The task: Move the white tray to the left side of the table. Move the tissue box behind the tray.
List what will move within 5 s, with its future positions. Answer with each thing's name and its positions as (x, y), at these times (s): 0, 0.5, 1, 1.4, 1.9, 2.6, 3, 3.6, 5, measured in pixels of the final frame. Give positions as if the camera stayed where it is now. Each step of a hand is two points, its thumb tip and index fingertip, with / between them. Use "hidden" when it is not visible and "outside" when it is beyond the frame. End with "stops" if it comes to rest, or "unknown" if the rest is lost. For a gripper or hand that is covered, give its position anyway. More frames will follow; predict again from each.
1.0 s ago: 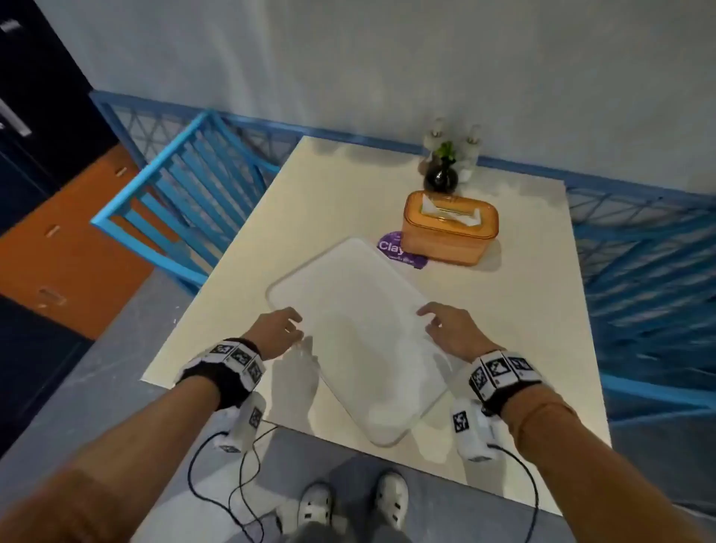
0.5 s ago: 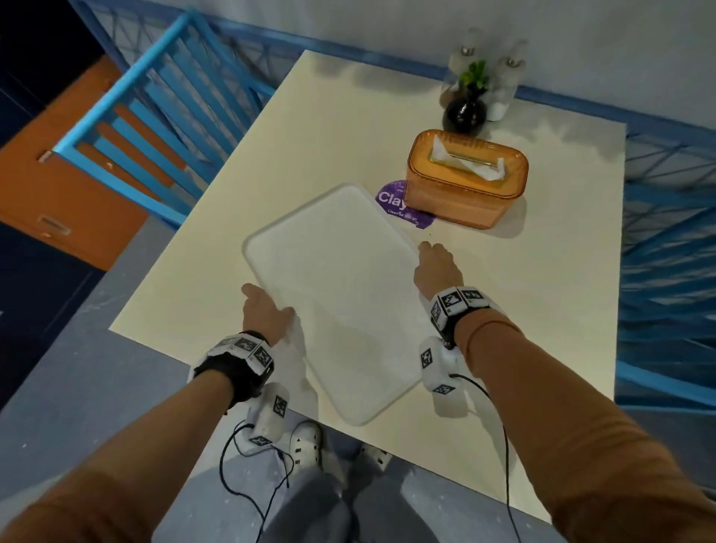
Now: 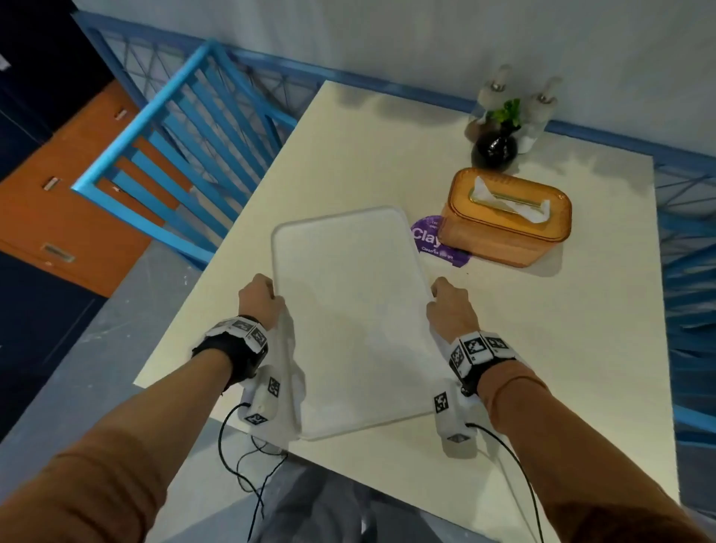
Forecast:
white rectangular tray: (356, 318) (314, 267) (310, 250) (314, 233) (319, 204) stops
orange tissue box: (506, 217) (506, 217) (506, 217) (506, 217) (506, 217) (506, 217) (506, 217) (502, 216) (348, 29)
left hand: (277, 298)/(270, 290) (248, 226)/(253, 223) (241, 245)/(244, 237) (239, 231)/(246, 223) (248, 205)/(253, 195) (292, 154)/(298, 139) (435, 164)/(425, 167) (469, 197)/(461, 208) (312, 17)/(316, 29)
right hand: (439, 304)/(434, 298) (379, 282)/(386, 280) (365, 290)/(376, 286) (370, 278)/(377, 273) (374, 245)/(381, 242) (428, 209)/(425, 205) (582, 215)/(578, 222) (557, 211)/(543, 220) (374, 28)/(379, 22)

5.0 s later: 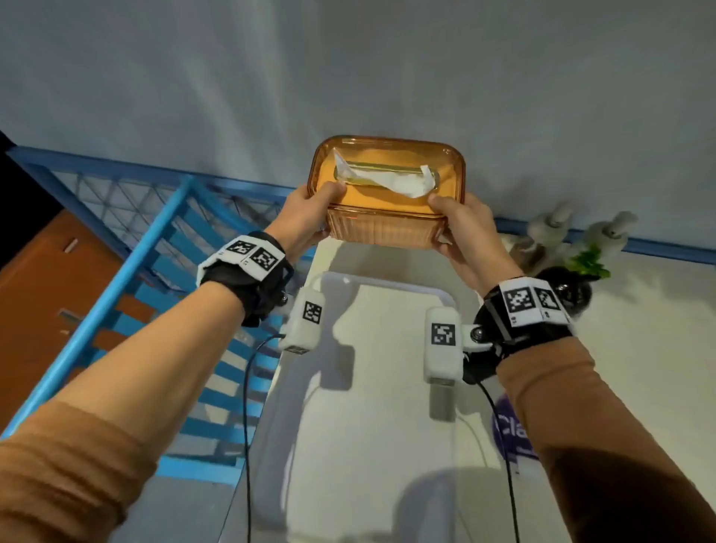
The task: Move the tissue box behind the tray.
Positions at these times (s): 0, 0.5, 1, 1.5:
orange tissue box: (386, 190) (383, 233) (385, 232) (388, 213)
left hand: (343, 185)/(341, 190) (352, 225)/(348, 228) (364, 231)/(337, 203) (370, 210)/(337, 185)
right hand: (432, 199)/(431, 185) (415, 235)/(413, 230) (406, 240)/(423, 211) (408, 224)/(420, 199)

